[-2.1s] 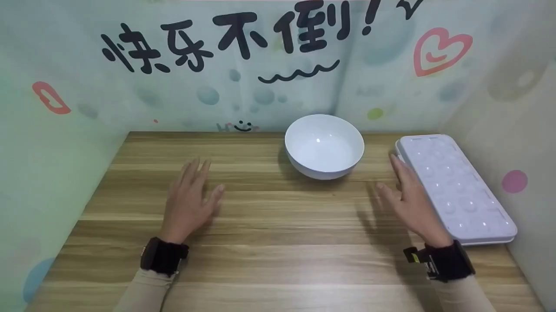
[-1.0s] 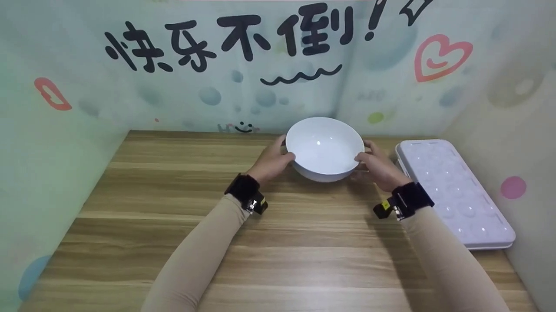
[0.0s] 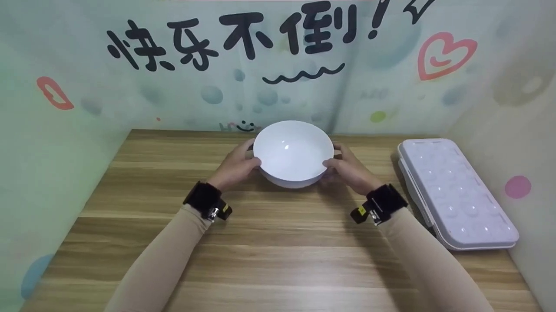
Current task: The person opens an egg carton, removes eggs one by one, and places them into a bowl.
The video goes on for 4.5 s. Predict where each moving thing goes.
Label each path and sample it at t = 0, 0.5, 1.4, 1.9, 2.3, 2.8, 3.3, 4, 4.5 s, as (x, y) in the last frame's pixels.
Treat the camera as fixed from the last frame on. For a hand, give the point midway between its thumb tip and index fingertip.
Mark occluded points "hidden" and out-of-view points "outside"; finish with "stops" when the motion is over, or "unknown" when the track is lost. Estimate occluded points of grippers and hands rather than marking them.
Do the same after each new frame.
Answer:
white bowl: (294, 153) (270, 159) (234, 174) (226, 180) (223, 182) stops
left hand: (259, 144) (236, 149) (196, 166) (187, 172) (183, 174) (187, 159) (271, 146) (357, 170) (352, 170)
right hand: (324, 150) (302, 154) (268, 169) (259, 175) (255, 179) (274, 169) (393, 146) (465, 181) (452, 190)

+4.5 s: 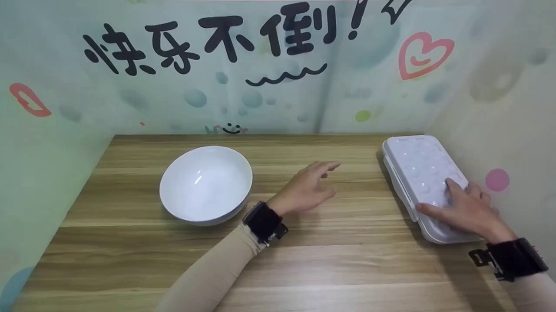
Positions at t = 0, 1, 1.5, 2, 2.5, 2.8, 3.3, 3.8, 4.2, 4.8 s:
white plastic egg carton: (434, 189) (393, 193) (378, 196) (368, 193) (356, 189) (348, 190) (334, 193) stops
left hand: (337, 170) (338, 148) (328, 152) (314, 160) (297, 168) (289, 178) (275, 189) (273, 193) (274, 194) (300, 201)
right hand: (436, 186) (401, 194) (387, 196) (377, 194) (363, 190) (355, 189) (342, 191) (338, 191) (338, 191) (346, 194)

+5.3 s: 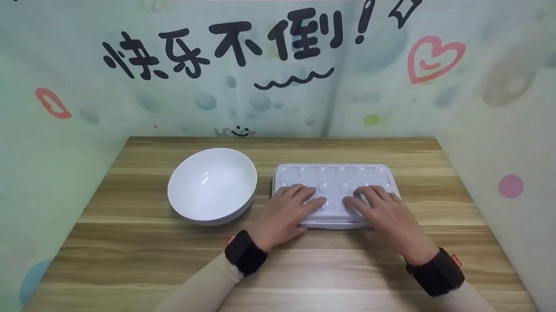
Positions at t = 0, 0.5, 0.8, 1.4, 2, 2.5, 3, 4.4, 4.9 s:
left hand: (314, 207) (315, 201) (316, 199) (316, 199) (317, 199) (315, 199) (316, 203) (313, 206) (313, 194)
right hand: (353, 210) (352, 200) (351, 199) (349, 200) (348, 201) (346, 202) (343, 206) (349, 210) (356, 199)

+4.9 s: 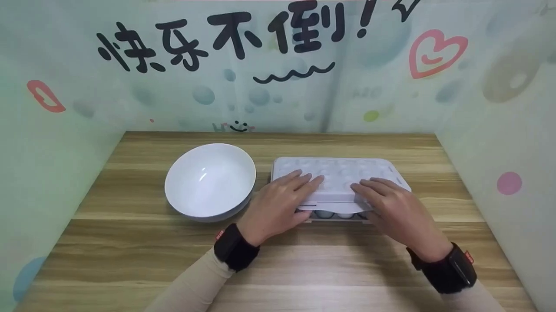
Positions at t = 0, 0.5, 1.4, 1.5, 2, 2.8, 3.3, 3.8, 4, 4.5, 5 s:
white plastic egg carton: (339, 190) (336, 190) (335, 183) (335, 182) (335, 176) (335, 168) stops
left hand: (315, 188) (289, 176) (288, 194) stops
right hand: (357, 192) (364, 175) (364, 140) (364, 137) (361, 123) (356, 104) (353, 95) (348, 96) (347, 97) (347, 102) (338, 101)

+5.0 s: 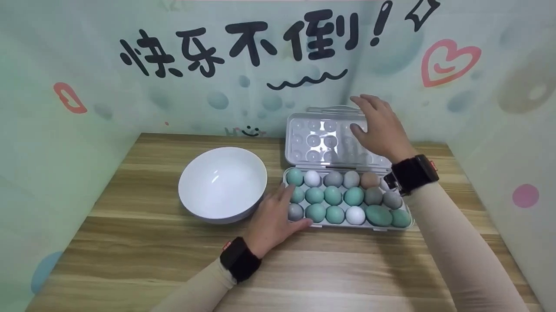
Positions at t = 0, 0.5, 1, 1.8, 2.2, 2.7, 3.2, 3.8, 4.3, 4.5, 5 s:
gray egg: (295, 212) (295, 212) (295, 212) (295, 211) (294, 211) (297, 191) (295, 175) (269, 166) (218, 163) (218, 170) (219, 183)
left hand: (301, 196) (304, 189) (293, 185) (288, 183) (287, 183) (292, 173) (296, 170) (271, 162) (221, 160) (219, 166) (218, 177)
right hand: (350, 107) (337, 160) (308, 198) (292, 206) (294, 207) (295, 187) (295, 168) (299, 167) (316, 173) (319, 178) (319, 182)

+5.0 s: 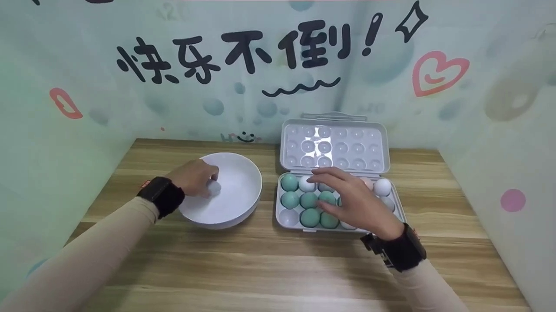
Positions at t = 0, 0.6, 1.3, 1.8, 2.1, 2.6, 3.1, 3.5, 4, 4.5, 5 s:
gray egg: (212, 187) (214, 190) (213, 197) (212, 206) stops
green egg: (309, 218) (309, 218) (309, 218) (309, 218) (309, 217) (307, 217) (309, 216) (307, 202) (299, 192) (295, 195) (272, 179)
left hand: (211, 181) (211, 184) (262, 170) (296, 192) (298, 195) (300, 201) (300, 200) (298, 194) (299, 188) (297, 189) (274, 174)
right hand: (311, 186) (310, 189) (310, 195) (305, 202) (303, 207) (303, 215) (304, 215) (302, 197) (298, 183) (296, 184) (308, 181)

